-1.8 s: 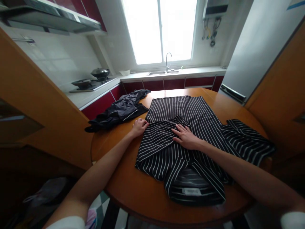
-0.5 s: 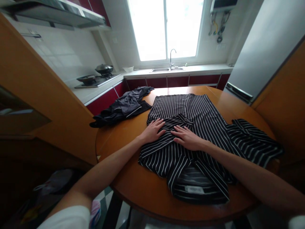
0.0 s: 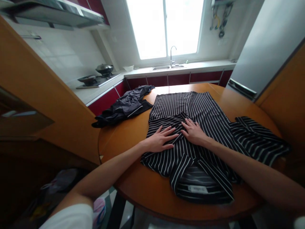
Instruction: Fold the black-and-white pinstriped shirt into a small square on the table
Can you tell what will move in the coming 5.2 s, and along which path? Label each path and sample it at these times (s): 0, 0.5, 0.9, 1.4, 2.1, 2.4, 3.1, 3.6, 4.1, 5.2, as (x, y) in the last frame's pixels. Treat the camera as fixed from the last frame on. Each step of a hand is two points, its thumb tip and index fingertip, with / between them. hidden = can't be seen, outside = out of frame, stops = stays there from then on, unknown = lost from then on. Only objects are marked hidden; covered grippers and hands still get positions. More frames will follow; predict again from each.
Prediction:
black-and-white pinstriped shirt: (187, 135) (187, 135) (187, 135) (183, 131) (188, 131) (189, 129) (189, 128) (190, 126) (188, 128) (189, 130)
left hand: (174, 147)/(180, 135) (173, 143)/(179, 132) (173, 144)/(180, 135) (174, 143)/(181, 134) (174, 142)/(181, 134) (173, 139)/(177, 129) (179, 126)/(178, 125) (183, 117)/(183, 119) (183, 121)/(185, 118) (181, 120)/(184, 121)
right hand: (181, 130)/(181, 123) (181, 130)/(181, 122) (195, 117)/(194, 112) (254, 134)/(250, 129) (253, 97)/(253, 104) (196, 103)/(197, 108) (219, 113)/(217, 115) (218, 115)/(221, 119) (224, 120)/(225, 120) (221, 111)/(218, 112)

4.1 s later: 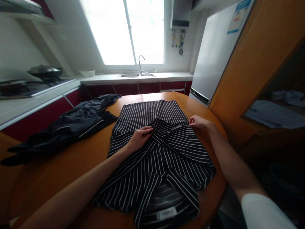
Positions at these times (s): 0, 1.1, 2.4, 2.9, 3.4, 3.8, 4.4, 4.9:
left hand: (151, 134)/(154, 130) (150, 133)/(153, 134) (151, 135)/(156, 134) (155, 140)/(158, 132) (156, 140)/(158, 131) (156, 140)/(159, 131) (156, 141)/(159, 133) (143, 129)/(143, 122)
right hand: (189, 126)/(190, 126) (186, 118)/(184, 119) (190, 126)/(193, 127) (170, 128)/(170, 121) (186, 135)/(182, 125) (195, 152)/(186, 139) (171, 128)/(170, 121) (173, 129)/(172, 122)

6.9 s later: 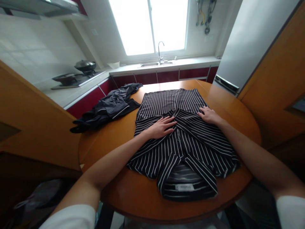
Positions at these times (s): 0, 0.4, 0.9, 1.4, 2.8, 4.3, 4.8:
right hand: (197, 112)/(200, 108) (197, 112)/(200, 108) (197, 112)/(199, 108) (197, 112)/(200, 108) (198, 114)/(199, 107) (196, 116)/(197, 110) (198, 134)/(189, 122)

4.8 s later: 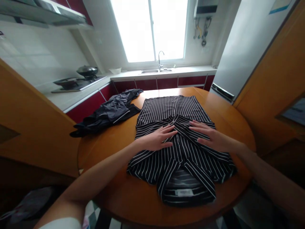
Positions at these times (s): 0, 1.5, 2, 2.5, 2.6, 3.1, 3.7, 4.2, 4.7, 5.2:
left hand: (172, 146)/(179, 132) (161, 159)/(162, 147) (143, 173)/(149, 161) (131, 175)/(136, 166) (128, 174)/(133, 167) (123, 167)/(130, 164) (141, 177)/(145, 167) (143, 171)/(149, 172) (176, 178)/(182, 156) (174, 179)/(180, 156)
right hand: (197, 139)/(188, 128) (198, 153)/(196, 145) (221, 171)/(214, 161) (231, 172)/(225, 163) (236, 170)/(230, 164) (245, 165)/(238, 163) (230, 168)/(226, 160) (218, 167)/(214, 167) (182, 173)/(177, 153) (185, 170)/(179, 153)

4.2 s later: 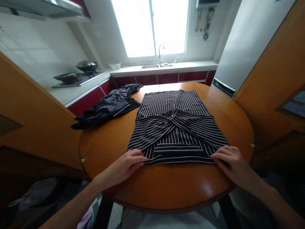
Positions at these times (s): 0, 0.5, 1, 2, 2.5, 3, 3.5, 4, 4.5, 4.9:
black-and-white pinstriped shirt: (175, 125) (176, 125) (176, 125) (176, 125) (176, 125) (176, 125) (175, 125) (176, 125) (175, 118) (174, 114)
left hand: (143, 161)/(148, 162) (174, 168)/(181, 147) (173, 168)/(178, 147) (132, 155)/(151, 149) (128, 155)/(140, 150) (128, 158)/(140, 155) (133, 161)/(145, 159) (144, 161)/(150, 162) (145, 133)/(145, 134) (151, 112)/(149, 115)
right hand: (216, 157)/(212, 158) (181, 163)/(176, 144) (184, 160)/(178, 144) (221, 155)/(207, 146) (234, 154)/(221, 149) (236, 155)/(224, 151) (234, 160)/(223, 155) (229, 158)/(220, 157) (219, 129)/(218, 131) (198, 109)/(201, 111)

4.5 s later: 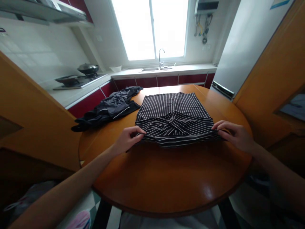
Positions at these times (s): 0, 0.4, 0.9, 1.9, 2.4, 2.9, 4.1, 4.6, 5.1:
left hand: (145, 135)/(144, 136) (151, 114)/(148, 117) (143, 117)/(145, 116) (164, 120)/(162, 122) (165, 115)/(163, 119) (160, 116)/(158, 117) (137, 120)/(135, 122) (137, 126)/(134, 129) (133, 139)/(133, 141)
right hand: (218, 131)/(217, 133) (198, 111)/(200, 113) (194, 113)/(197, 115) (187, 119)/(186, 119) (188, 115)/(189, 117) (189, 117)/(189, 115) (206, 116)/(206, 115) (209, 117)/(210, 117) (217, 135)/(219, 136)

